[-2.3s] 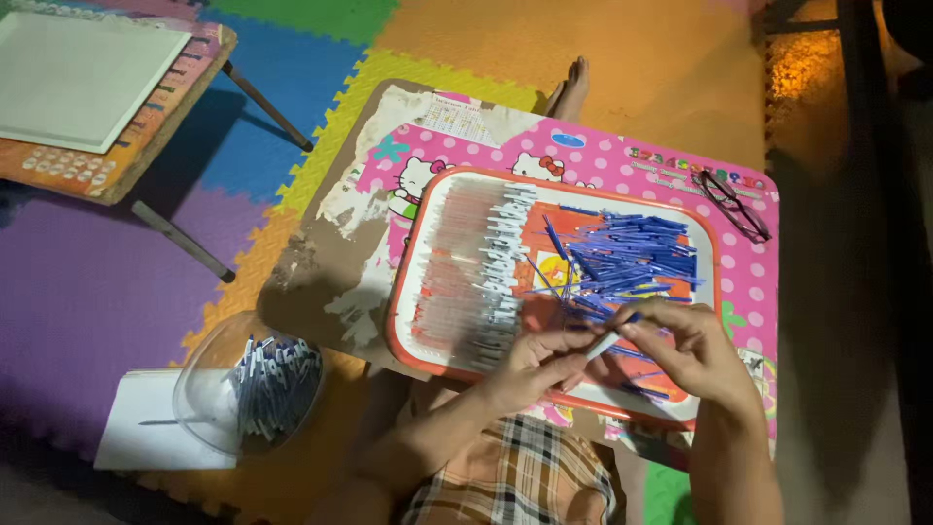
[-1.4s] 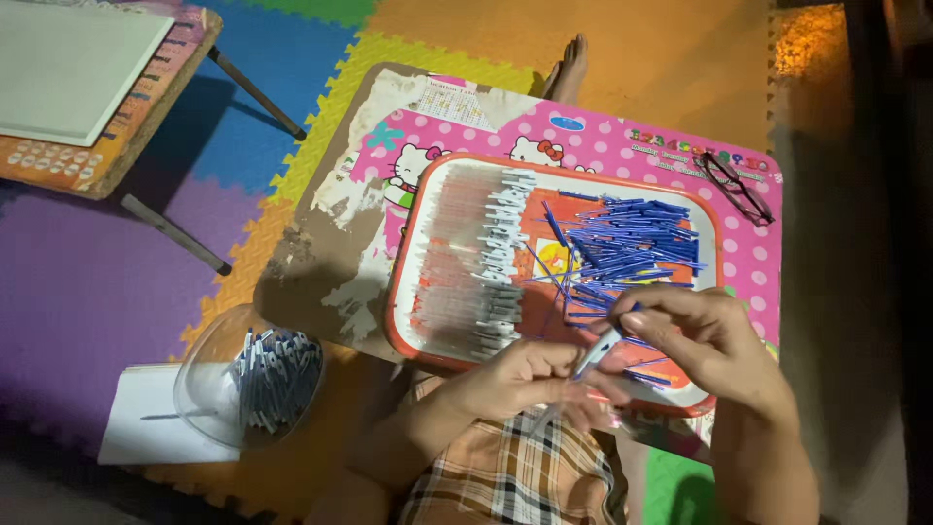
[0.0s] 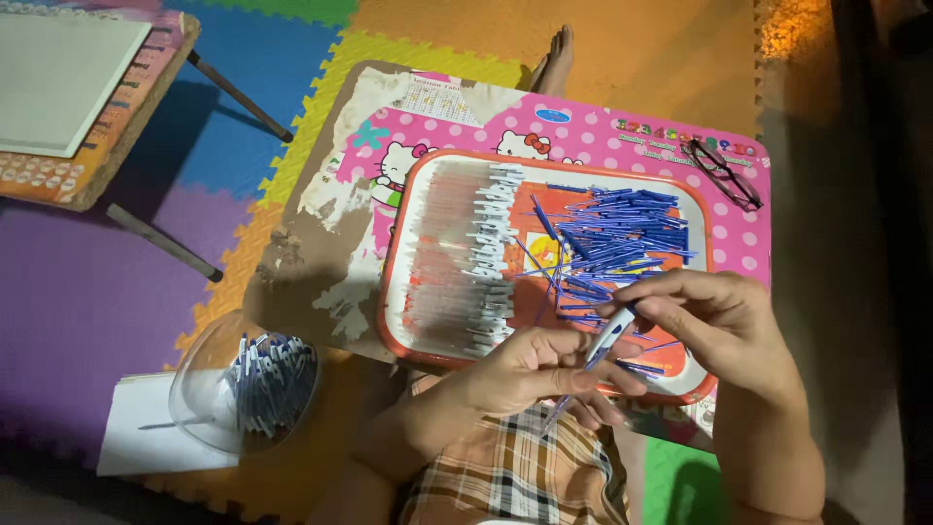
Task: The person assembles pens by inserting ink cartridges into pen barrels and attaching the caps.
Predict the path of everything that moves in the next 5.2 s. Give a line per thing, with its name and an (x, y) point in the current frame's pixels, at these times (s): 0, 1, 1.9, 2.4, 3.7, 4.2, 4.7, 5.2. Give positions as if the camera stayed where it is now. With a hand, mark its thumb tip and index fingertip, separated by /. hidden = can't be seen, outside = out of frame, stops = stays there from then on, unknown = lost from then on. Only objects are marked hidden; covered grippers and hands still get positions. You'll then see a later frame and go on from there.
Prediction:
clear and white pen barrel: (589, 366) (591, 369) (512, 301) hidden (536, 321) (569, 373) (158, 299) hidden
left hand: (595, 379)/(639, 351) (600, 380)/(641, 353) (530, 324)/(535, 306) (521, 330)/(511, 279) (524, 353)/(531, 316) (550, 391)/(565, 361) (186, 324)/(173, 311) (188, 286)/(132, 282)
right hand: (644, 306)/(624, 298) (637, 309)/(637, 308) (522, 290)/(587, 216) (529, 282)/(572, 195) (515, 340)/(514, 309) (584, 374)/(564, 359) (617, 358)/(640, 325) (613, 366)/(636, 338)

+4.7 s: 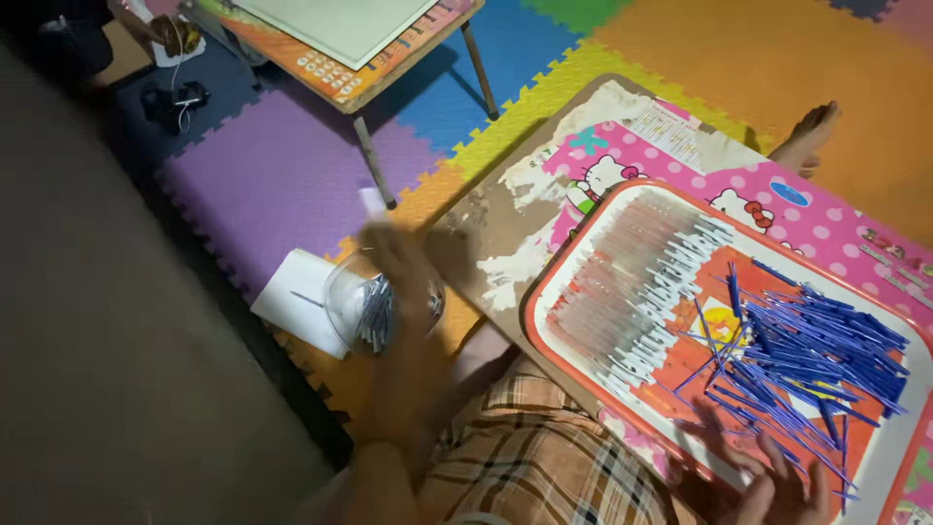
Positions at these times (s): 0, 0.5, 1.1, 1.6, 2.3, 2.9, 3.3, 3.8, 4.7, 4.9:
blue ink cartridge: hidden hidden hidden hidden hidden (751, 340) (842, 370) (859, 361) (824, 350) (827, 351)
small metal spring: hidden hidden hidden hidden hidden hidden (726, 285) (749, 317) (754, 326) (752, 325)
left hand: (382, 236)/(380, 222) (409, 210)/(368, 188) (680, 322)/(688, 313) (733, 298)/(754, 289) (714, 275)/(720, 271) (704, 263)/(713, 259) (721, 284)/(731, 275) (738, 317)/(748, 309) (743, 326)/(752, 314) (742, 327)/(750, 314)
right hand: (763, 477)/(817, 460) (756, 481)/(802, 470) (734, 487)/(770, 471) (764, 368)/(742, 341) (796, 356)/(800, 347) (729, 344)/(735, 340) (820, 351)/(832, 328) (867, 363)/(848, 349) (825, 346)/(805, 340) (846, 351)/(822, 341)

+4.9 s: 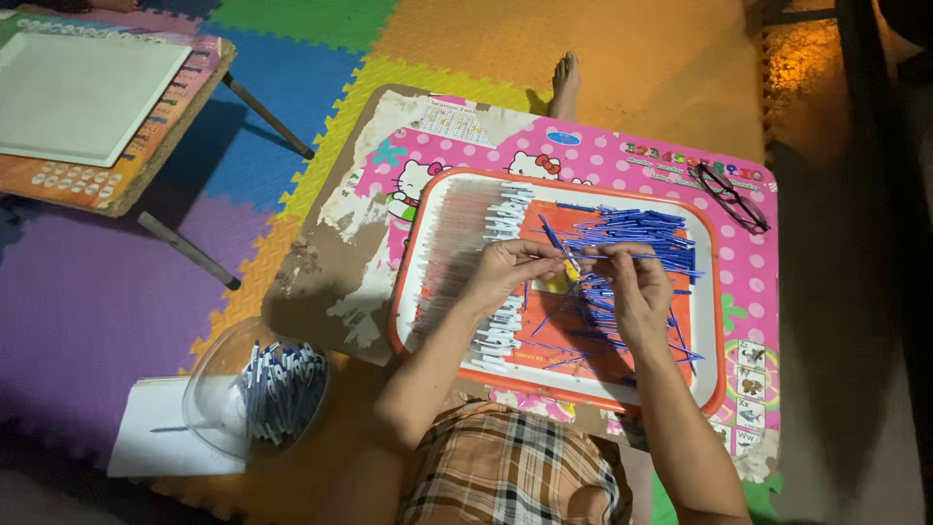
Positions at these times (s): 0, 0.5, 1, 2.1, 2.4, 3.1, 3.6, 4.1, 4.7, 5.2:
blue ink cartridge: (612, 258) (592, 262) (693, 240) (612, 327) (576, 361) hidden hidden hidden hidden hidden
clear and white pen barrel: hidden hidden (490, 268) (512, 316) (505, 372) (478, 374) (480, 375) (478, 370) (485, 353) (544, 350)
blue pen cap: hidden hidden hidden hidden hidden (653, 376) hidden hidden (644, 358) (591, 366)
left hand: (557, 265)/(560, 251) (569, 274)/(555, 250) (512, 278)/(519, 268) (529, 322)/(538, 308) (525, 377)/(534, 359) (479, 364)/(491, 348) (485, 362)/(498, 344) (482, 359)/(496, 344) (495, 351)/(508, 334) (584, 378)/(577, 346)
right hand: (623, 252)/(607, 252) (587, 260)/(577, 270) (695, 232)/(683, 222) (593, 326)/(579, 316) (571, 363)/(555, 354) (507, 377)/(506, 337) (638, 345)/(633, 340) (635, 353)/(634, 347) (626, 356)/(627, 343) (579, 382)/(576, 369)

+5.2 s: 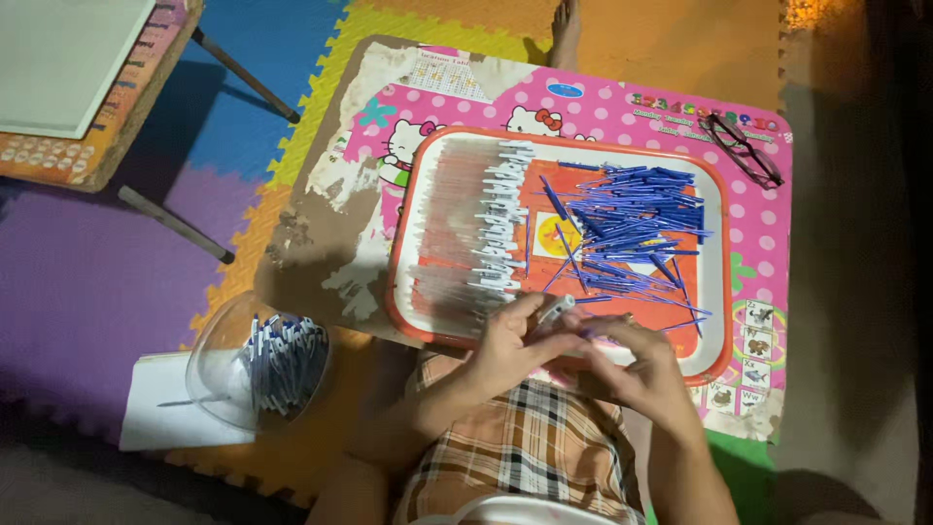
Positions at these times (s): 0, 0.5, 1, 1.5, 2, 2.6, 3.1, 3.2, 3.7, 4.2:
clear and white pen barrel: (545, 318) (538, 321) (551, 339) (557, 343) (560, 336) (565, 331) (564, 345) (568, 348) (579, 360) (587, 357)
blue pen cap: (595, 334) (603, 328) (624, 315) (626, 315) (604, 302) (599, 294) (606, 295) (611, 298) (619, 309) (629, 308)
left hand: (587, 346)/(579, 313) (577, 334)/(575, 323) (565, 342)/(578, 356) (565, 345)/(576, 353) (570, 341)/(582, 358) (575, 337)/(581, 358) (575, 364)/(602, 353) (577, 370)/(603, 358) (584, 380)/(619, 366) (593, 379)/(627, 365)
right hand: (581, 349)/(578, 336) (606, 336)/(605, 314) (643, 317)/(630, 306) (636, 315)/(626, 303) (597, 307)/(584, 298) (599, 295)/(585, 295) (621, 293)/(604, 273) (625, 296)/(611, 280) (629, 314)/(609, 303) (641, 309)/(618, 303)

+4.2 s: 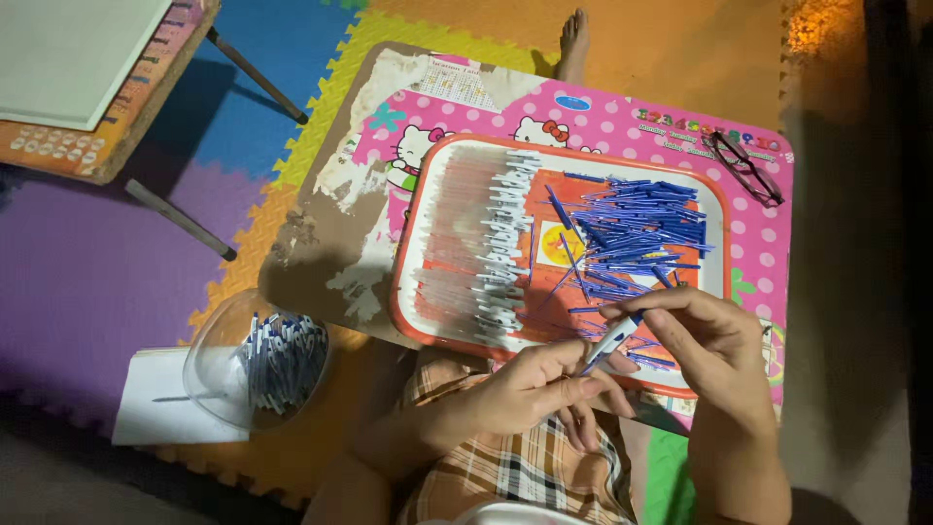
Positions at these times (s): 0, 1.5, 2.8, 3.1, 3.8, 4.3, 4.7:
clear and white pen barrel: (593, 362) (627, 394) (156, 338) (225, 329) hidden hidden hidden
left hand: (599, 384)/(631, 371) (583, 401)/(603, 387) (179, 327)/(162, 319) (219, 329)/(216, 321) (513, 305)/(530, 301) (566, 287)/(565, 290) (568, 346)/(581, 342)
right hand: (648, 315)/(625, 309) (667, 394)/(638, 385) (733, 349)/(744, 329) (680, 376)/(733, 337) (690, 365)/(710, 337) (682, 358)/(703, 330) (640, 321)/(628, 303)

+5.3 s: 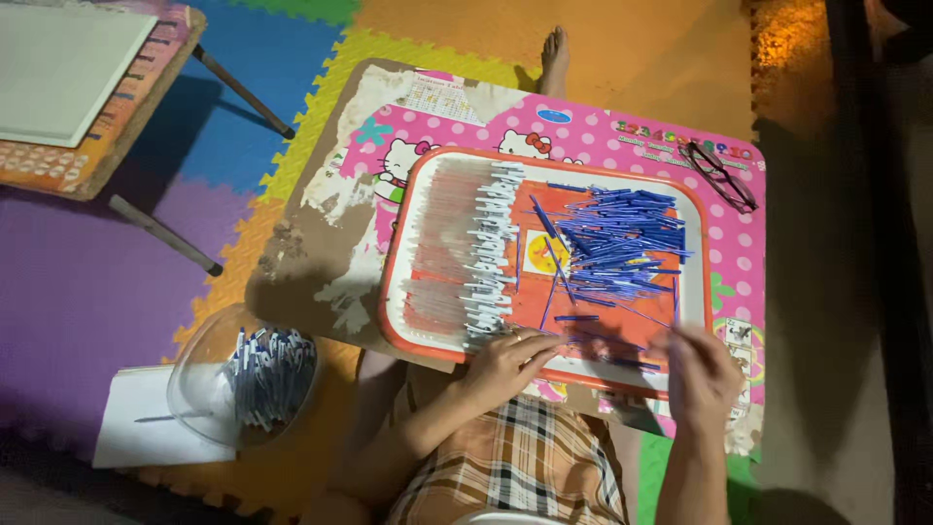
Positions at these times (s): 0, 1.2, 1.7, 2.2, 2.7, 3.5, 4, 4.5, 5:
blue ink cartridge: (650, 319) (668, 403) (670, 380) (631, 371) (599, 357) (634, 347) (612, 343) (557, 311) hidden
clear and white pen barrel: hidden hidden hidden hidden hidden (499, 318) (523, 341) (519, 360) (499, 366)
left hand: (552, 351)/(561, 344) (560, 358)/(553, 337) (567, 365)/(559, 341) (572, 366)/(569, 349) (564, 372)/(567, 332) (542, 318)/(525, 308) (562, 352)/(546, 336) (529, 364)/(532, 343) (497, 350)/(503, 331)
right hand: (668, 339)/(677, 320) (658, 395)/(658, 370) (665, 383)/(679, 381) (629, 373)/(640, 370) (607, 367)/(603, 347) (645, 352)/(649, 345) (613, 349)/(614, 342) (548, 334)/(574, 288) (534, 355)/(527, 331)

